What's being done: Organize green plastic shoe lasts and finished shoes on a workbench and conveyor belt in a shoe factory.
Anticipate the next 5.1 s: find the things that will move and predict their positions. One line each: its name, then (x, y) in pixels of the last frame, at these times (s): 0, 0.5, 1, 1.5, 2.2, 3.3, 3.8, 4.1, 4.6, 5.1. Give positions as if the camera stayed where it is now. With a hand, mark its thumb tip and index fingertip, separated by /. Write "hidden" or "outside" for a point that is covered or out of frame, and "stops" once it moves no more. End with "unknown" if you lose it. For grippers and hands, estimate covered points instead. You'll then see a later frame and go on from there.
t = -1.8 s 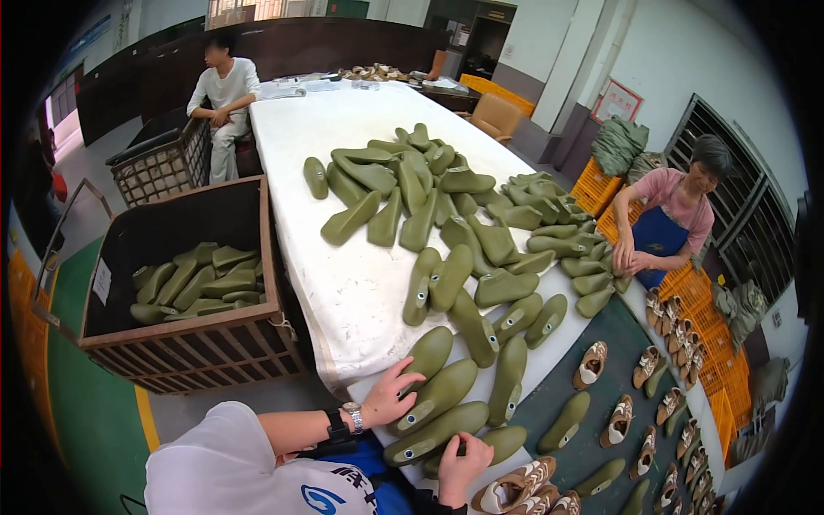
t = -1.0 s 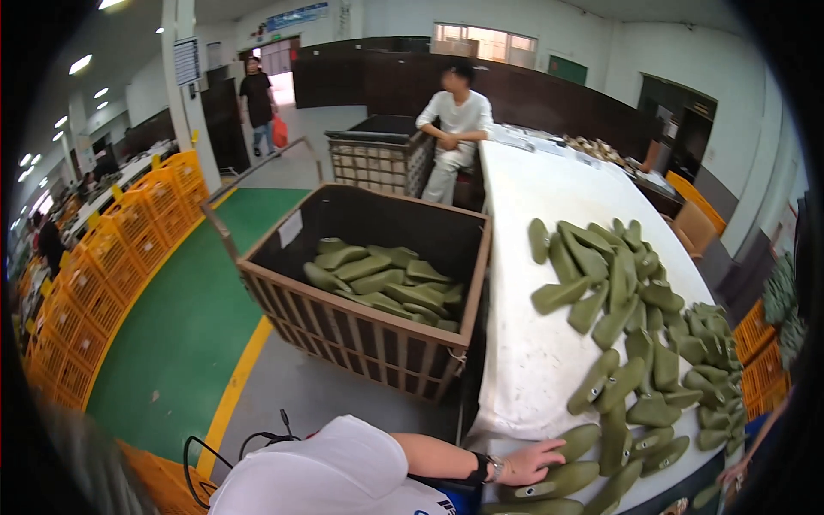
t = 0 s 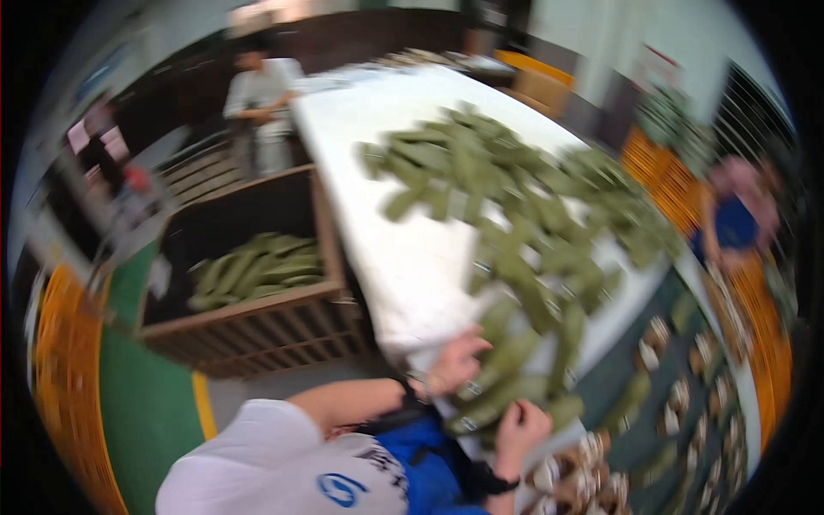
green plastic shoe last: (566, 348) (566, 348) (566, 348) (573, 356) (613, 326) (587, 363) (598, 359) (609, 367) (606, 373) (608, 381)
left hand: (473, 363)/(486, 345) (466, 368)/(479, 347) (408, 273)/(406, 255) (416, 273)/(412, 258) (409, 276)/(405, 261) (415, 276)/(411, 261) (411, 273)/(408, 258) stops
right hand: (518, 407)/(520, 405) (511, 417)/(515, 416) (533, 414)/(549, 399) (571, 377)/(586, 353) (606, 325)/(619, 318) (594, 331)/(608, 322) (594, 358)/(616, 356) (603, 374)/(625, 372) (594, 387)/(620, 372) (587, 434)/(596, 419)

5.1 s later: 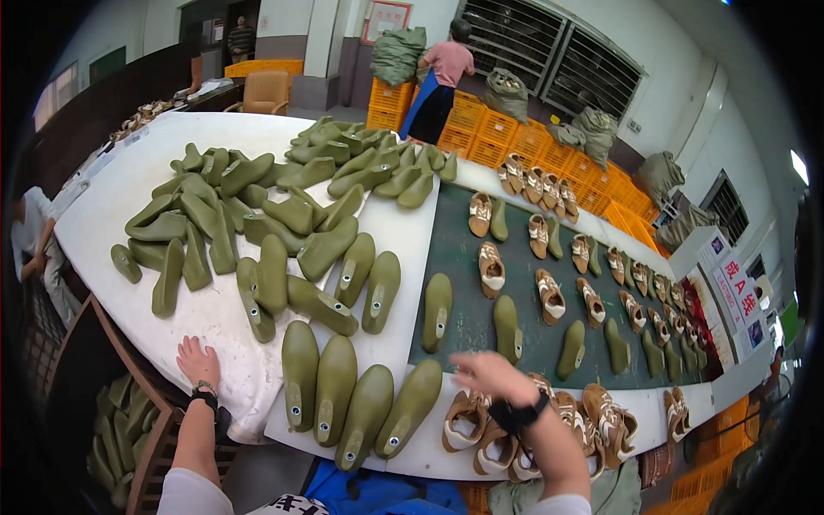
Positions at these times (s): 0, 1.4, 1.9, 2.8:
brown and white sneaker: (466, 417) (469, 404) stops
right hand: (455, 379)/(452, 361) (448, 437)/(453, 427) (449, 436)/(454, 425) (440, 439)/(448, 435)

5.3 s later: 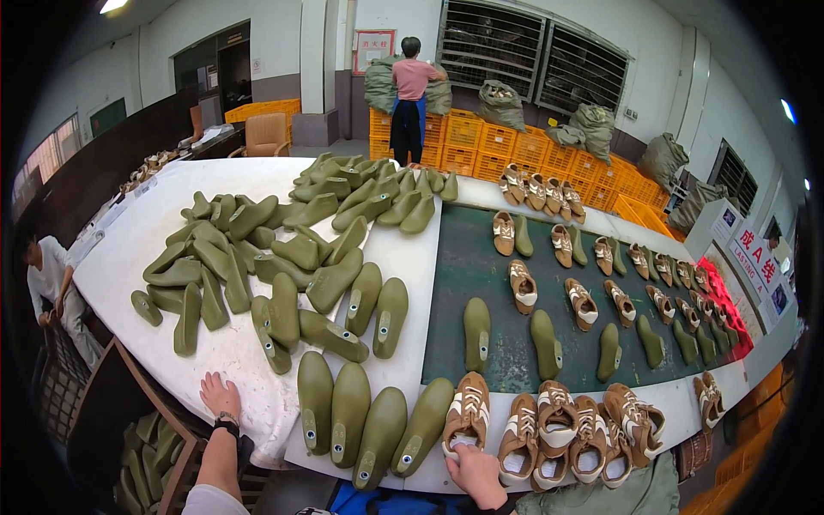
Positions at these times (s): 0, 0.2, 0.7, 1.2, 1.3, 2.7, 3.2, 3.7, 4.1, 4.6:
green plastic shoe last: (476, 333) (476, 333) (476, 333) (476, 333) (476, 333) (476, 333) (484, 333) (477, 329) (465, 328) (342, 351)
brown and white sneaker: (467, 415) (468, 415) (467, 415) (467, 414) (466, 415) (470, 343) (447, 284) stops
right hand: (448, 461)/(457, 453) (447, 461)/(456, 452) (449, 461)/(458, 455) (448, 462)/(458, 454) (448, 462)/(457, 452) (473, 382)/(477, 370) (464, 312)/(473, 291) (476, 346)/(487, 340) (472, 346)/(487, 327) (359, 344)/(363, 320)

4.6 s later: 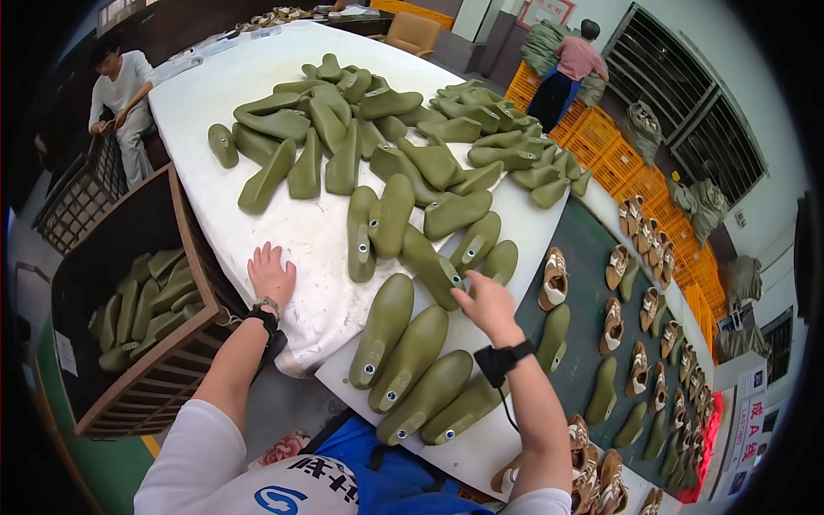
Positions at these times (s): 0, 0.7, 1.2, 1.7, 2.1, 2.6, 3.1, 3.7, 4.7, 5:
green plastic shoe last: (433, 267) (515, 292) (517, 296) (517, 294) (521, 289) (518, 282) stops
green plastic shoe last: (342, 161) (342, 161) (342, 161) (342, 161) (342, 161) (342, 161) (346, 154) (331, 206) (337, 229) (337, 229)
green plastic shoe last: (305, 169) (305, 169) (305, 169) (305, 169) (305, 169) (305, 169) (305, 169) (305, 169) (303, 201) (302, 214)
right hand: (458, 294)/(473, 272) (559, 309)/(543, 312) (510, 309)/(521, 325) (506, 276)/(530, 273) (515, 279)/(532, 272) (491, 269)/(505, 264) (489, 274)/(501, 268) (493, 275)/(505, 268) (493, 274)/(505, 268) (485, 274)/(499, 269)

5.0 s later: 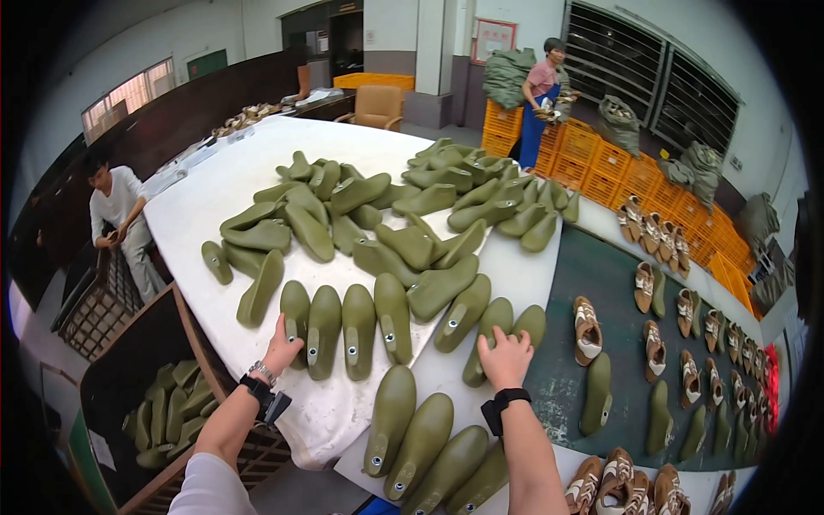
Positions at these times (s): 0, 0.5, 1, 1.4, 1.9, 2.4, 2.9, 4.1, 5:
green plastic shoe last: (260, 290) (266, 283) (265, 307) (271, 316) stops
left hand: (299, 342)/(282, 314) (262, 317)/(241, 293) (253, 342)/(256, 315) (271, 334)/(256, 309) (282, 359)/(269, 338) (290, 365)/(271, 354) unknown
right hand: (485, 340)/(499, 329) (484, 338)/(498, 328) (485, 338)/(499, 328) (485, 337)/(498, 327) (504, 376)/(513, 355) outside (472, 508)/(474, 505) (481, 514)/(487, 491) (452, 494)/(463, 479)

